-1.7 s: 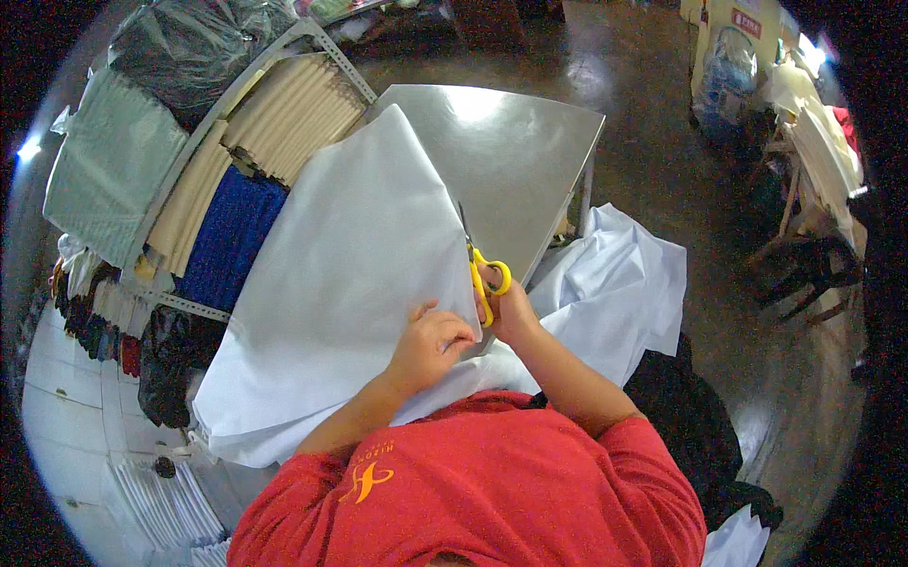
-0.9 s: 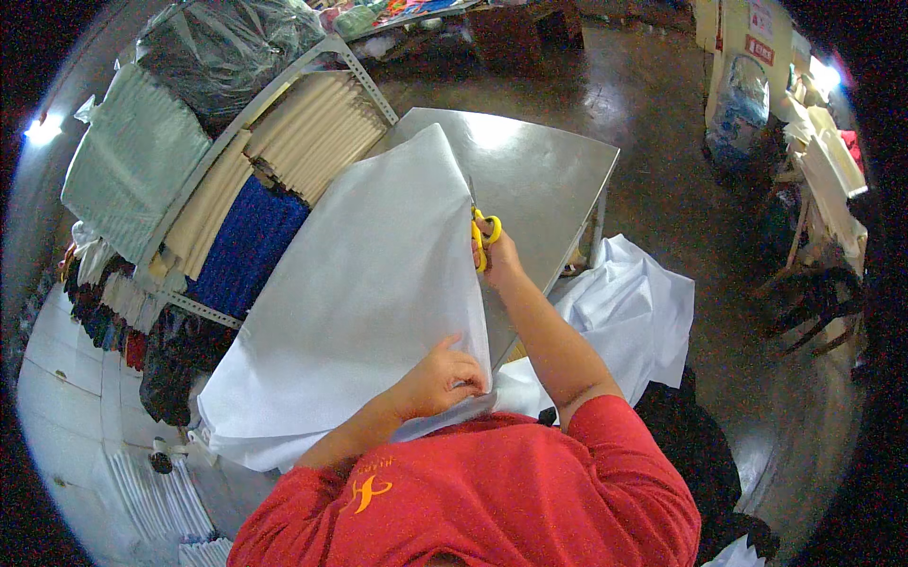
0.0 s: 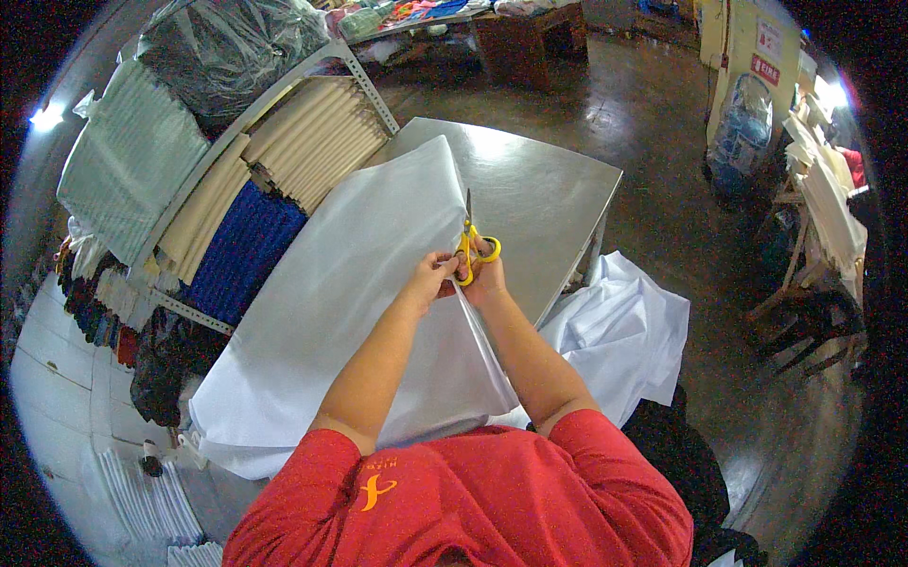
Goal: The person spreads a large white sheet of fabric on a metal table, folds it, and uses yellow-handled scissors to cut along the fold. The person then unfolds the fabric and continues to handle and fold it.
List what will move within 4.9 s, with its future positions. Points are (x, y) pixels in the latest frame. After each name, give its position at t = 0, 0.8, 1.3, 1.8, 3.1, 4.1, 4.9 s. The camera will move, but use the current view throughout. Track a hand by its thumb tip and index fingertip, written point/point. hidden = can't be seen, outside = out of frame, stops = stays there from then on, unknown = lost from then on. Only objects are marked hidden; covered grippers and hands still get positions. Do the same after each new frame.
yellow-handled scissors: (471, 241) (471, 232) (484, 200) (500, 178) (506, 187) (504, 179) (510, 166)
large white fabric sheet: (362, 305) (359, 301) (359, 300) (357, 293) (363, 292) (370, 284) (368, 278)
left hand: (457, 258)/(453, 258) (446, 267)/(450, 266) (461, 309)/(466, 299) (457, 292)/(460, 299) (452, 260)/(455, 244) (466, 256)/(465, 239) (456, 260)/(453, 236)
right hand: (478, 238)/(464, 244) (471, 226)/(465, 235) (482, 192)/(479, 201) (498, 171)/(494, 181) (507, 184)/(504, 194) (501, 180)/(498, 184) (511, 168)/(508, 170)

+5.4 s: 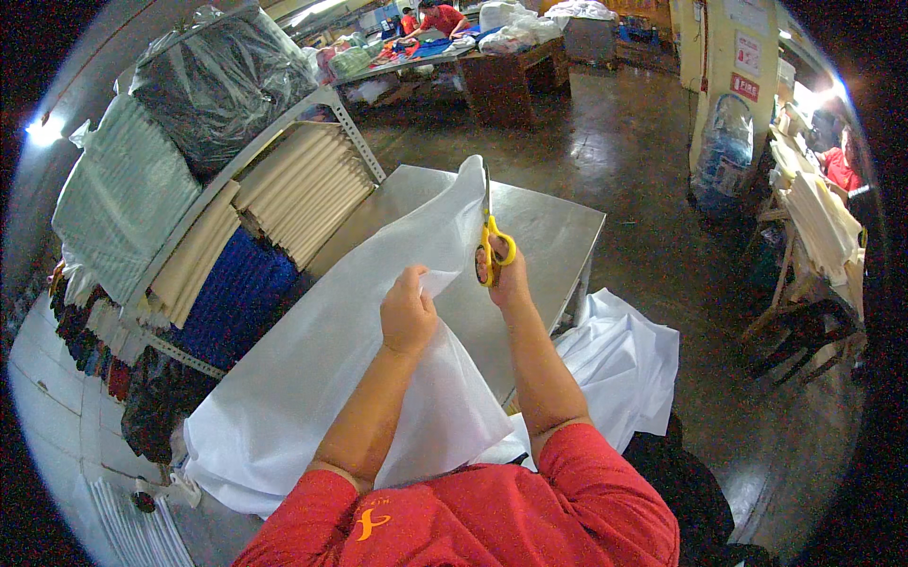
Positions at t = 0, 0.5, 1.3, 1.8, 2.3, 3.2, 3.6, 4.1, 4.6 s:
yellow-handled scissors: (491, 232) (500, 242) (503, 223) (579, 179) (553, 270) (523, 271) stops
large white fabric sheet: (348, 340) (350, 343) (359, 335) (363, 353) (346, 364) (321, 381) (313, 397) (301, 421) (322, 512)
left hand: (425, 291)/(420, 271) (430, 291)/(434, 268) (441, 305)/(447, 283) (425, 303)/(402, 270) unknown
right hand: (494, 234)/(490, 235) (502, 245)/(498, 243) (502, 224)/(502, 223) (576, 185)/(578, 179) (559, 274)/(558, 264) (419, 441)/(409, 419) (416, 445)/(409, 429) (409, 431)/(401, 420) (511, 503)/(499, 502)

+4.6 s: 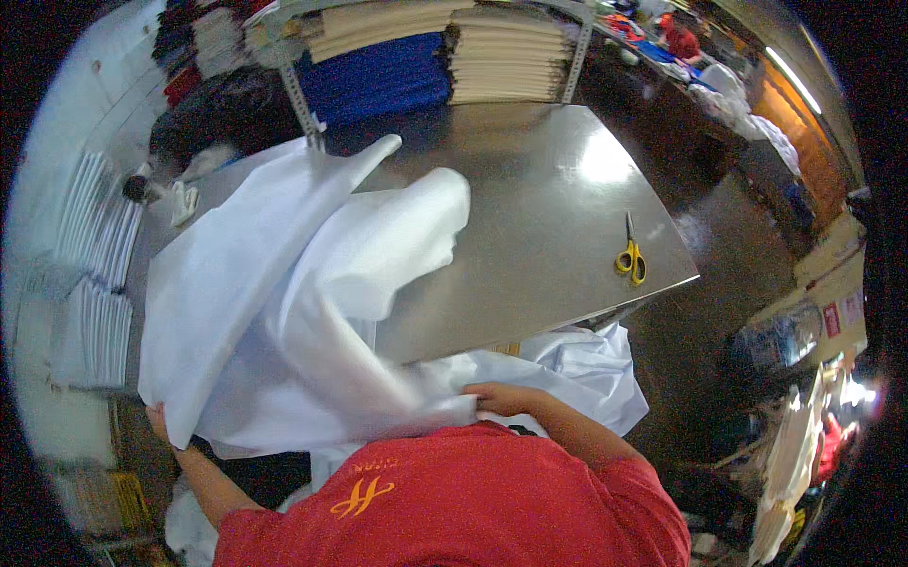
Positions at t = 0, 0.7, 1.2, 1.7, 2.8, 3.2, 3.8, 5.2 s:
large white fabric sheet: (305, 305) (282, 340) (303, 398) (380, 403) (498, 372) (555, 397) (572, 432) (507, 517)
left hand: (167, 395)/(158, 394) (356, 370)/(359, 353) (419, 444)/(417, 421) (362, 472)/(360, 465) (299, 477)/(288, 470) (415, 495)/(393, 481) (438, 489)/(436, 484) (431, 514)/(423, 495)
right hand: (478, 415)/(466, 408) (557, 427)/(560, 400) (505, 391)/(496, 381) (722, 218)/(718, 183) (610, 265)/(597, 257) (710, 213)/(695, 191) (764, 321)/(768, 292) (597, 502)/(592, 477)

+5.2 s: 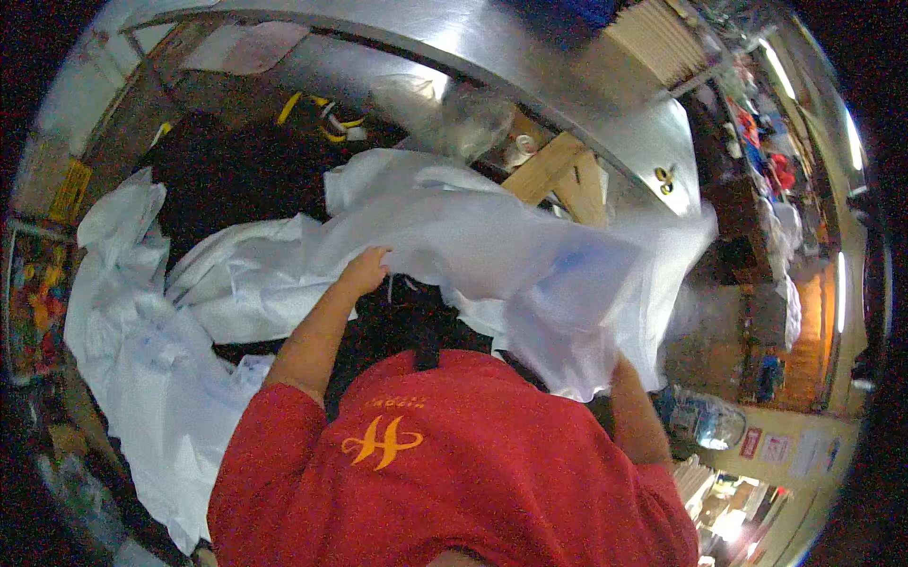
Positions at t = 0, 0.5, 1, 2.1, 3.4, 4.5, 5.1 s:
large white fabric sheet: (497, 262) (559, 284) (478, 255) (510, 224) (395, 261) (377, 276) (436, 224)
left hand: (386, 270)/(391, 247) (406, 265)/(412, 245) (425, 164)/(430, 149) (393, 273)/(395, 255) (339, 134)/(341, 106) (346, 243)/(346, 186) (266, 174)/(259, 176)
right hand: (607, 262)/(608, 239) (718, 289)/(712, 284) (570, 207)/(581, 182) (663, 139)/(689, 124) (467, 306)/(469, 289) (439, 259)/(444, 242) (615, 185)/(612, 176)

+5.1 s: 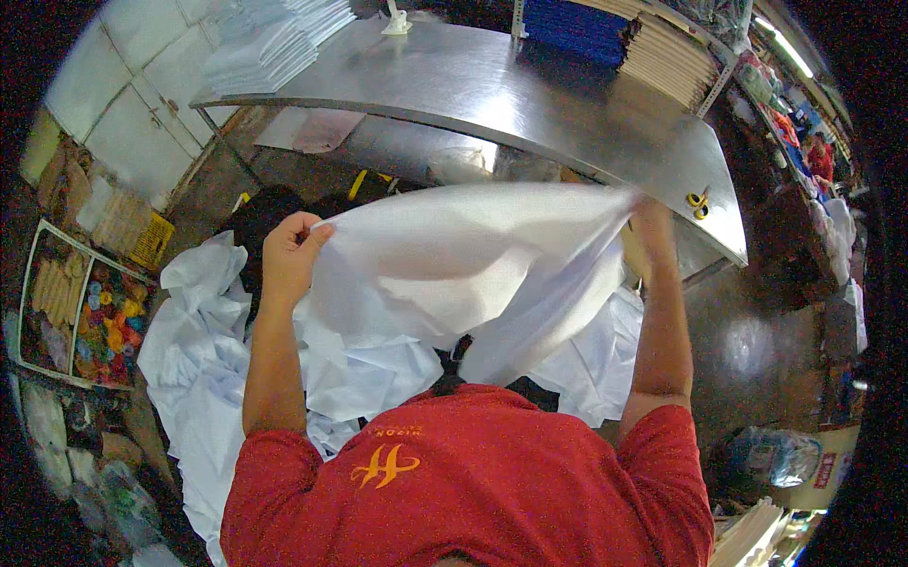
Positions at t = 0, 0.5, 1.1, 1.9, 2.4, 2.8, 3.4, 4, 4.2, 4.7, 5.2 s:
large white fabric sheet: (461, 269) (411, 252) (410, 294) (483, 261) (616, 252) (608, 256) (561, 223) (548, 227) (572, 225) (593, 245) (530, 243)
left hand: (324, 232)/(319, 234) (232, 270)/(213, 258) (309, 246)/(294, 227) (342, 245)/(348, 231) (373, 290)/(372, 289) (358, 188)/(355, 185) (409, 141)/(405, 137) (420, 136)/(415, 136) (408, 136)/(405, 136) (407, 154)/(403, 154) (546, 208)/(544, 204)
right hand: (630, 215)/(629, 208) (469, 288)/(488, 291) (487, 256)/(489, 248) (620, 229)/(615, 225) (777, 277)/(775, 271) (751, 288)/(749, 289) (741, 287)/(741, 284) (748, 290)/(744, 293) (742, 287)/(740, 287) (737, 291)/(744, 293) (555, 217)/(551, 205)

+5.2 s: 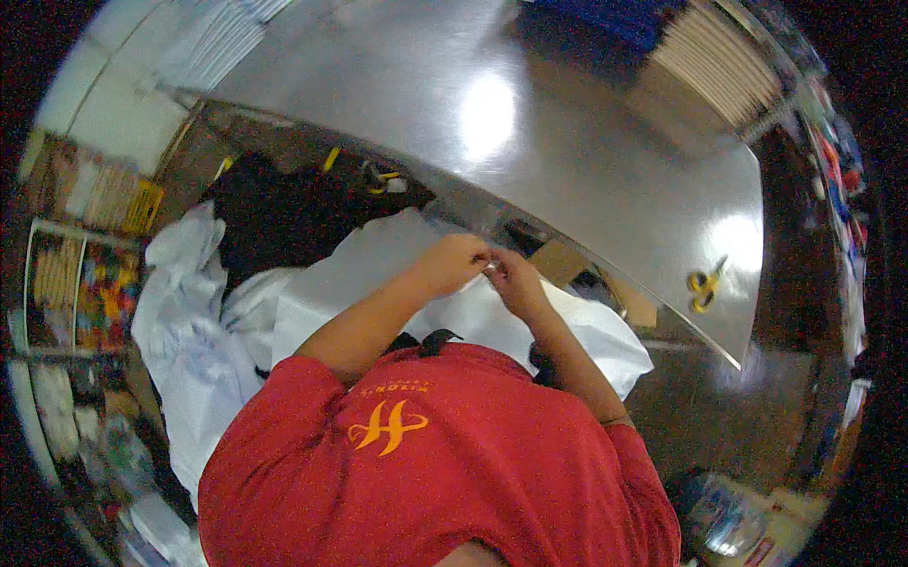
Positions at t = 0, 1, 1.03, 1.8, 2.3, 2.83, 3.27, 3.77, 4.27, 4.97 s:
large white fabric sheet: (454, 305) (457, 278) (465, 276) (538, 302) (492, 274) (560, 300) (519, 301) (335, 291) (464, 258) (544, 299)
left hand: (484, 262)/(484, 255) (243, 239)/(243, 226) (243, 217)/(245, 201) (330, 164)/(330, 155) (360, 135)/(355, 129) (337, 136)/(333, 128) (446, 251)/(445, 242) (403, 268)/(399, 253) (342, 364)/(343, 360) (315, 157)/(315, 157)
right hand: (495, 272)/(495, 254) (744, 364)/(742, 357) (744, 377)/(742, 370) (723, 371)/(727, 370) (732, 373)/(733, 378) (721, 368)/(722, 369) (612, 332)/(615, 324) (418, 251)/(416, 248) (775, 219)/(787, 213) (739, 380)/(740, 380)

